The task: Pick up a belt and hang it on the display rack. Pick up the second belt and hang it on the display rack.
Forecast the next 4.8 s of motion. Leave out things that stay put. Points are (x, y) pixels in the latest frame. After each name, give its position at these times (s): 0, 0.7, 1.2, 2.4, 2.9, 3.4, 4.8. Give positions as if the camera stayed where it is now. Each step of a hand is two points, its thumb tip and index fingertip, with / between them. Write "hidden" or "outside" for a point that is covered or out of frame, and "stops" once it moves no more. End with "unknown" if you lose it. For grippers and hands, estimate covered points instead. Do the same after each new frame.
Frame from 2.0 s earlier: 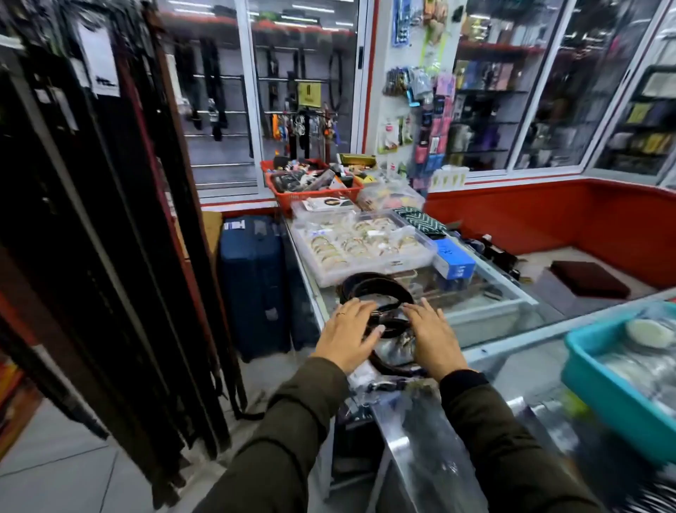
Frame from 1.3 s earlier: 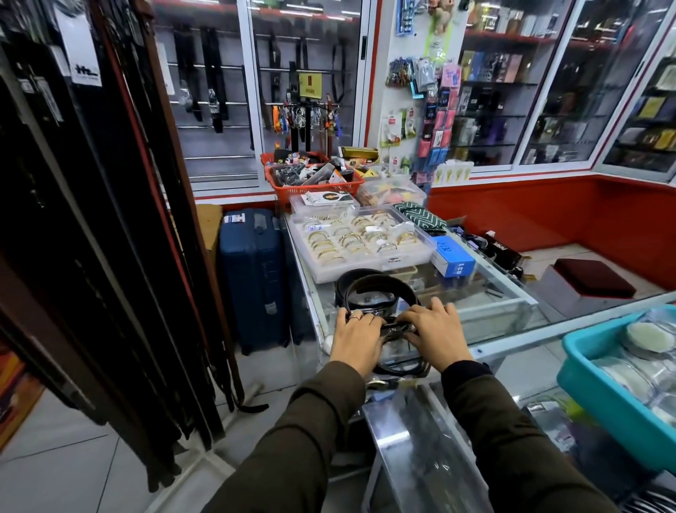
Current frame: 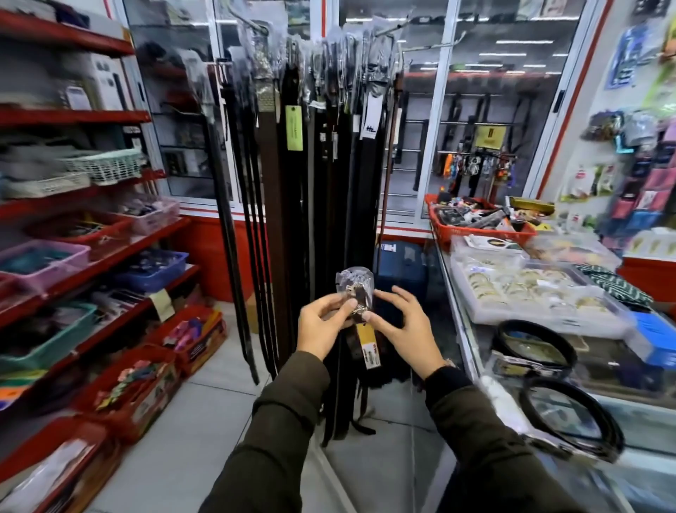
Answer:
dark belt with wrapped buckle and yellow tag: (349, 354) (298, 270) (257, 187) (263, 224) stops
dark belt with yellow and white tag: (570, 419) (570, 419) (570, 419) (570, 419) (570, 419) (561, 404) (420, 366)
left hand: (352, 305)/(350, 298) (283, 172)/(284, 168) (216, 47)/(220, 45) (269, 132)/(259, 100) (407, 257)/(405, 228) (536, 393)/(543, 362) (406, 326)/(406, 318)
right hand: (367, 316)/(372, 294) (300, 181)/(304, 170) (236, 55)/(243, 46) (311, 133)/(308, 116) (434, 260)/(438, 233) (584, 415)/(565, 374) (419, 330)/(416, 324)

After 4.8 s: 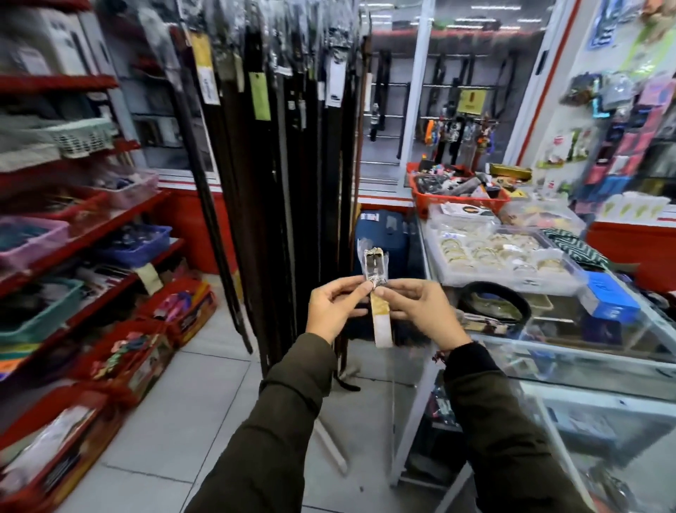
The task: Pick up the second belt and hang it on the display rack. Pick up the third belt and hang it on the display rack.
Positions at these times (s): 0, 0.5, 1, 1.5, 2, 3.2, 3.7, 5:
dark belt with yellow and white tag: (380, 323) (293, 299) (223, 203) (197, 147) (213, 150) (235, 137) stops
black belt with silver buckle and orange tag: (493, 308) (493, 308) (493, 308) (493, 308) (493, 308) (493, 308) (494, 300) (409, 279)
left hand: (368, 287)/(367, 280) (289, 222)/(288, 211) (202, 79)/(201, 73) outside (193, 34)/(191, 27) (423, 262)/(422, 240) (468, 318)/(481, 297) (394, 241)/(382, 239)
right hand: (378, 290)/(378, 286) (305, 228)/(302, 215) (225, 93)/(231, 87) (187, 2)/outside (212, 40)/(218, 36) (454, 265)/(456, 250) (492, 328)/(493, 312) (400, 257)/(405, 254)

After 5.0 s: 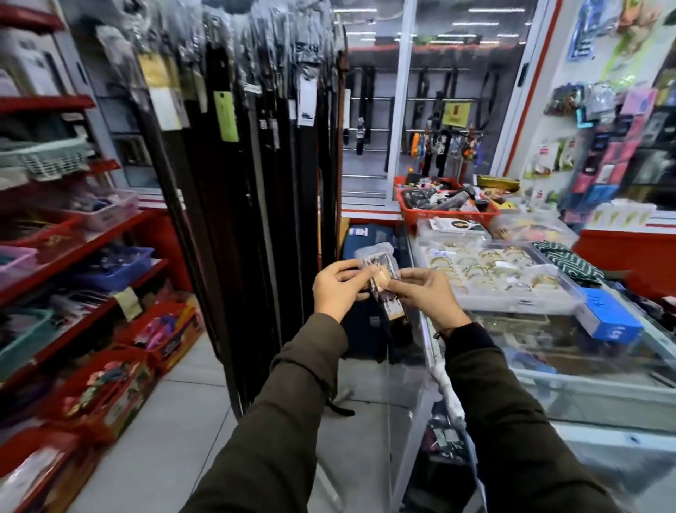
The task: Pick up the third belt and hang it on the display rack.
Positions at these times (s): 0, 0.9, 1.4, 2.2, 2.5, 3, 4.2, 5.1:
black belt with silver buckle and orange tag: (393, 312) (324, 237) (334, 170) (336, 177) (337, 175) (330, 187) (321, 166) (321, 166)
belt display rack: (254, 206) (254, 206) (254, 206) (254, 206) (254, 206) (254, 206) (260, 201) (244, 196)
left hand: (375, 270)/(364, 266) (306, 144)/(302, 136) (325, 29)/(320, 22) (323, 37)/(318, 38) (321, 25)/(319, 24) (312, 54)/(306, 50) (216, 94)/(195, 37) (177, 107)/(159, 60)
right hand: (383, 287)/(388, 285) (324, 150)/(330, 141) (348, 39)/(345, 37) (344, 44)/(345, 41) (348, 33)/(347, 30) (350, 66)/(344, 55) (259, 101)/(264, 56) (180, 116)/(172, 68)

